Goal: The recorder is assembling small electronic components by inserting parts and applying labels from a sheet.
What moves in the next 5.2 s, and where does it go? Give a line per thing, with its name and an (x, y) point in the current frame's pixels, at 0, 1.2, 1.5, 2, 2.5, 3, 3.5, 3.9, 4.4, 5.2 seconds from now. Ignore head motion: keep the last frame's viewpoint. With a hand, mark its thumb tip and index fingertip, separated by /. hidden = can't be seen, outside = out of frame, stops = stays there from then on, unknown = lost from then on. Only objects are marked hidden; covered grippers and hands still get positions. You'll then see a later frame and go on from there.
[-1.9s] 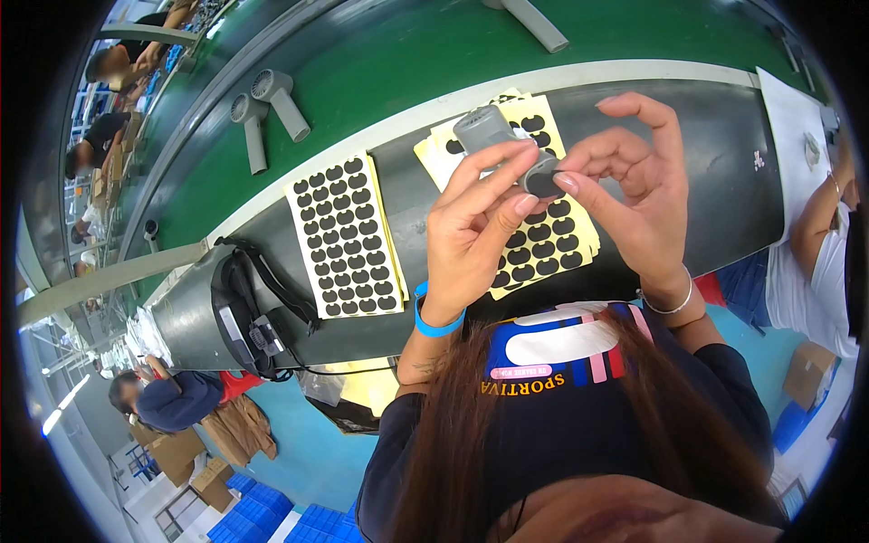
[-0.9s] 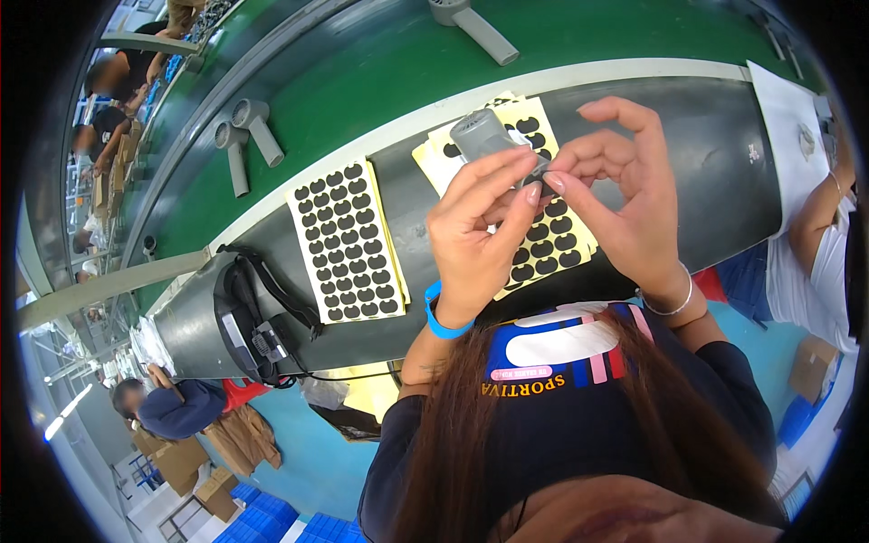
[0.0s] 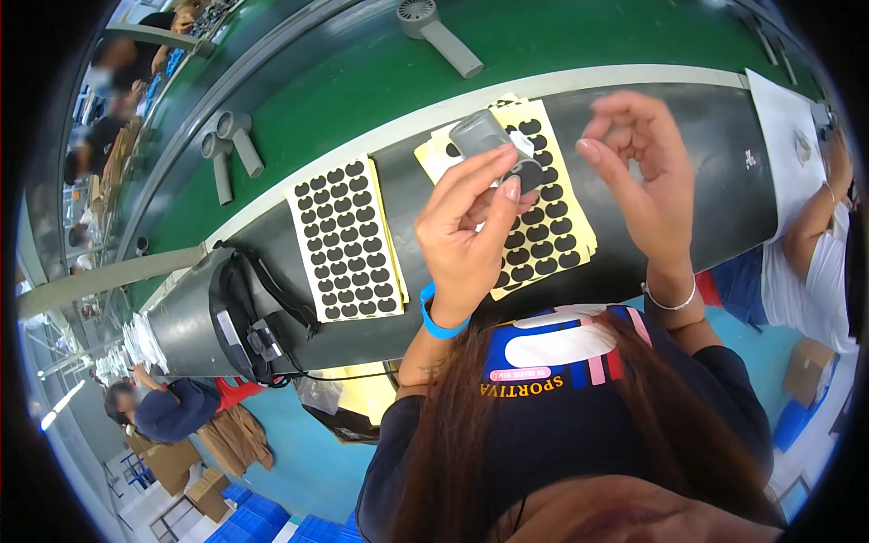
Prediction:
gray handheld fan: (492, 145) (483, 140) (489, 141) (474, 144) (462, 147) (452, 161) (387, 234) (308, 93) (373, 28) (312, 55)
gray handheld fan: (219, 163) (219, 163) (219, 163) (219, 163) (219, 163) (219, 163) (219, 163) (219, 163) (219, 163) (174, 150)
gray handheld fan: (242, 141) (242, 141) (242, 141) (242, 141) (242, 141) (242, 141) (242, 141) (242, 141) (180, 201) (253, 129)
black oval sticker: (525, 175) (539, 170) (543, 172) (542, 171) (502, 171) (497, 177) (491, 184) (400, 110) hidden hidden
left hand: (514, 185)/(513, 154) (535, 194)/(520, 155) (540, 194)/(525, 156) unknown
right hand: (582, 147)/(607, 102) (556, 181)/(563, 168) (556, 173)/(560, 157) (556, 165)/(561, 156) (529, 181)/(492, 132) (512, 173)/(487, 145) (505, 175)/(466, 150) (426, 87)/(369, 91) (454, 62)/(405, 50) (455, 71)/(431, 35)

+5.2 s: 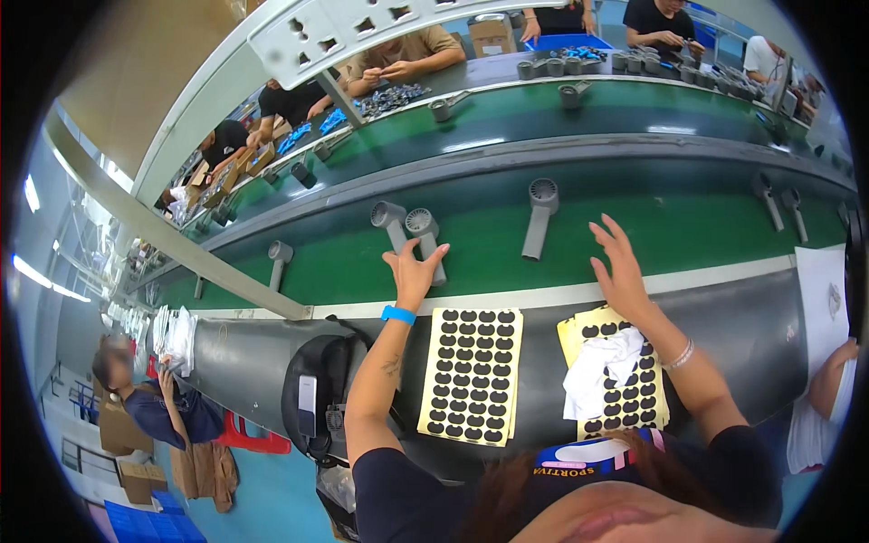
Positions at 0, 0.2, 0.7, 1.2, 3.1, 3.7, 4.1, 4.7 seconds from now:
gray handheld fan: (392, 225) (382, 230) (510, 198) (700, 308) (701, 333) stops
gray handheld fan: (426, 242) (418, 239) (537, 217) (709, 334) (745, 344) (741, 348) (741, 348) (739, 338)
left hand: (445, 251)/(418, 242) (434, 248)/(406, 240) (543, 262)/(516, 233) (704, 366)/(696, 333) (623, 429)/(632, 400) (603, 433)/(616, 406) (471, 529)/(507, 413) (334, 473)/(286, 406)
right hand: (597, 262)/(592, 229) (670, 302)/(676, 271) (682, 345)/(677, 327) (715, 345)/(715, 331) (749, 364)/(751, 354) (747, 363)/(747, 356) (746, 368)/(746, 361) (729, 364)/(757, 341)

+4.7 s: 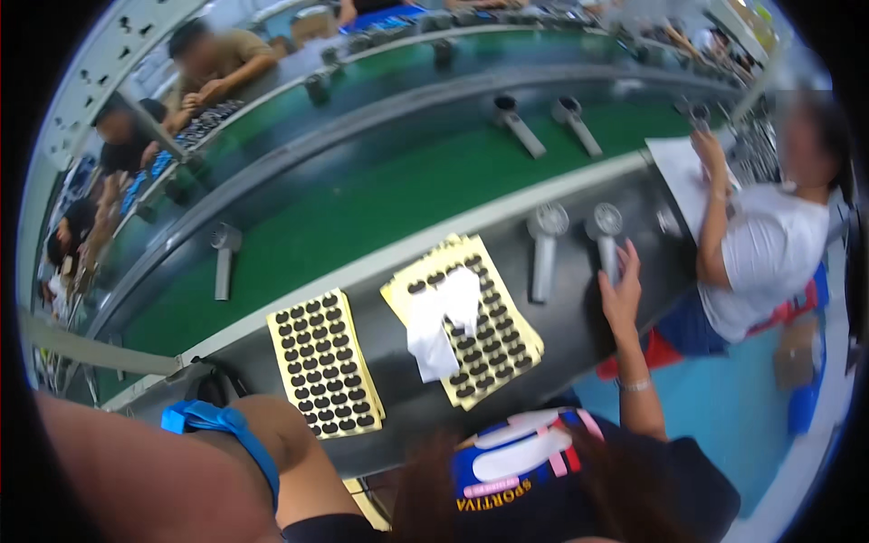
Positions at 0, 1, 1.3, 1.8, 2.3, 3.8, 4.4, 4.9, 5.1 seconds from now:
gray handheld fan: (546, 248) (546, 248) (546, 248) (546, 248) (546, 248) (461, 289) (464, 285) stops
gray handheld fan: (607, 240) (623, 227) stops
white cloth: (441, 319) (453, 293) (450, 313) (444, 313) (441, 312) (428, 307) stops
black oval sticker: hidden hidden hidden (477, 258) hidden (487, 310) stops
left hand: (182, 497)/(114, 440) (467, 317)/(453, 280) (487, 322)/(474, 288) (492, 322)/(472, 293) (490, 320)/(470, 292) (480, 327)/(470, 290) (491, 332)/(481, 286) stops
right hand: (604, 268)/(629, 238) (556, 255)/(558, 235) (481, 255)/(481, 247) (475, 259)/(479, 253) (516, 275)/(519, 273) (505, 305)/(515, 262) (509, 304)/(522, 272) stops

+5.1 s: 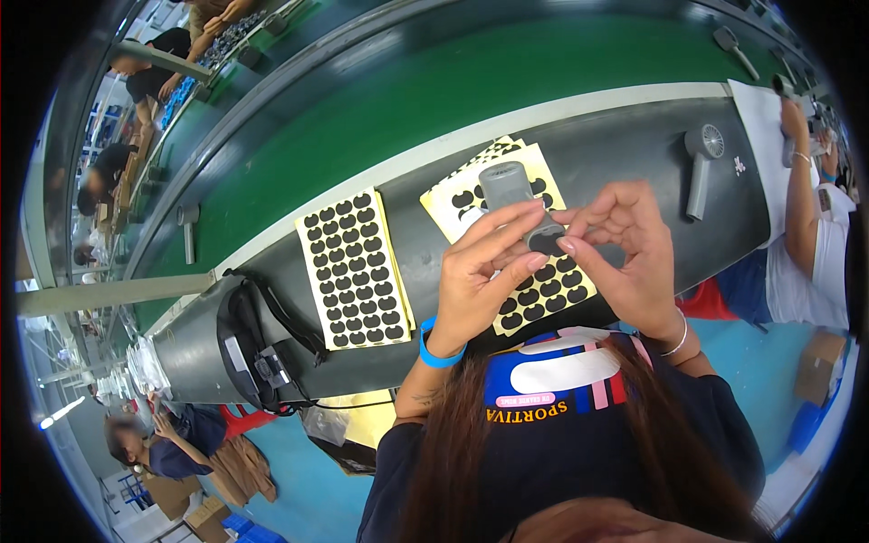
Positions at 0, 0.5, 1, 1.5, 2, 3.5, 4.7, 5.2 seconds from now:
gray handheld fan: (516, 204) (518, 203) (520, 201) (508, 201) (495, 202) (302, 99) stops
white cloth: (471, 223) (471, 223) (471, 223) (471, 223) hidden (454, 283) (520, 293) (520, 293)
black oval sticker: (546, 243) (547, 242) (549, 242) (554, 240) (519, 237) hidden hidden hidden
right hand: (568, 239)/(590, 205) (569, 237)/(589, 202) (569, 239)/(586, 203) (571, 241)/(591, 200) (562, 224)/(583, 172) (508, 231)/(503, 219) (521, 180)/(521, 175) (600, 119)/(602, 110)

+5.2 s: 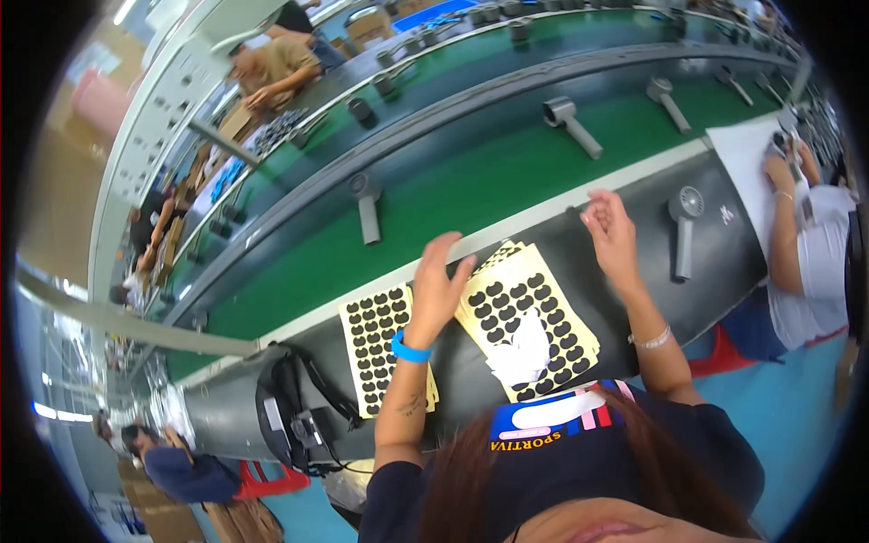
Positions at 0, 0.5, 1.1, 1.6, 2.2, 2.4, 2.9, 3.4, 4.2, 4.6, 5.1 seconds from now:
gray handheld fan: (572, 126) (562, 127) (469, 316) (422, 335) (414, 318) (413, 313) (419, 315) (421, 312) (424, 310) stops
black oval sticker: (576, 212) hidden hidden (524, 318) (518, 330) stops
left hand: (472, 263)/(459, 239) (499, 318)/(496, 295) (508, 313)/(481, 267) (513, 334)/(498, 299) (511, 346)/(507, 306) stops
right hand: (587, 211)/(588, 202) (579, 150)/(592, 115) (505, 313)/(502, 268) (542, 313)/(536, 301) (536, 326)/(539, 282) (538, 324)/(543, 282) (538, 325)/(545, 285) stops

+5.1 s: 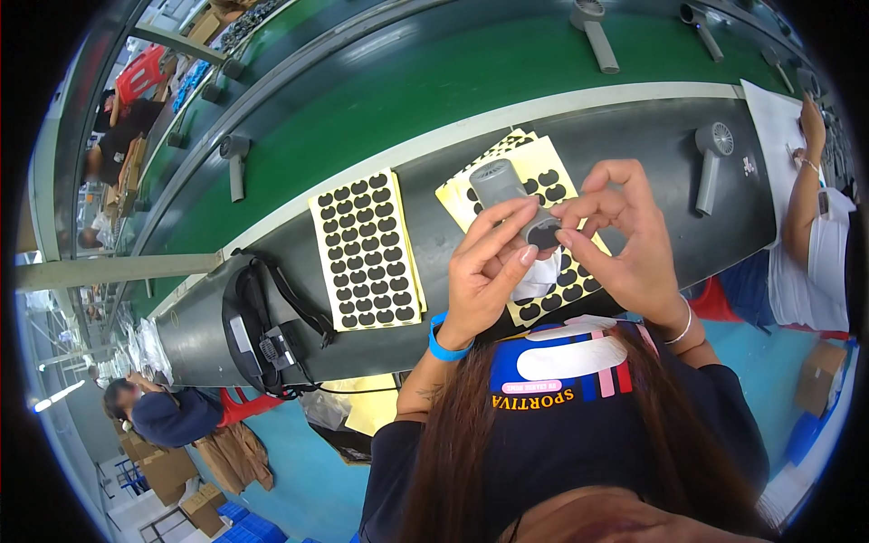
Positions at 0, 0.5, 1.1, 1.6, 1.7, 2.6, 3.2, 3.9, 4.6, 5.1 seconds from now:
black oval sticker: (543, 236) (545, 236) (543, 237) (544, 238) (545, 237) (564, 230) (496, 240) (531, 228) (497, 253) (523, 231)
left hand: (532, 250)/(534, 206) (528, 249)/(532, 205) (531, 251)/(534, 205) (532, 250)/(535, 206) (533, 250)/(537, 206) (551, 238)/(553, 209) (502, 232)/(507, 208) (550, 219)/(545, 204) (502, 247)/(499, 222) (468, 232)/(520, 201)
right hand: (566, 233)/(589, 184) (567, 234)/(592, 186) (568, 232)/(589, 189) (568, 233)/(590, 184) (569, 233)/(589, 184) (579, 228)/(602, 188) (526, 234)/(534, 172) (522, 220)/(508, 152) (504, 226)/(486, 173) (526, 216)/(492, 173)

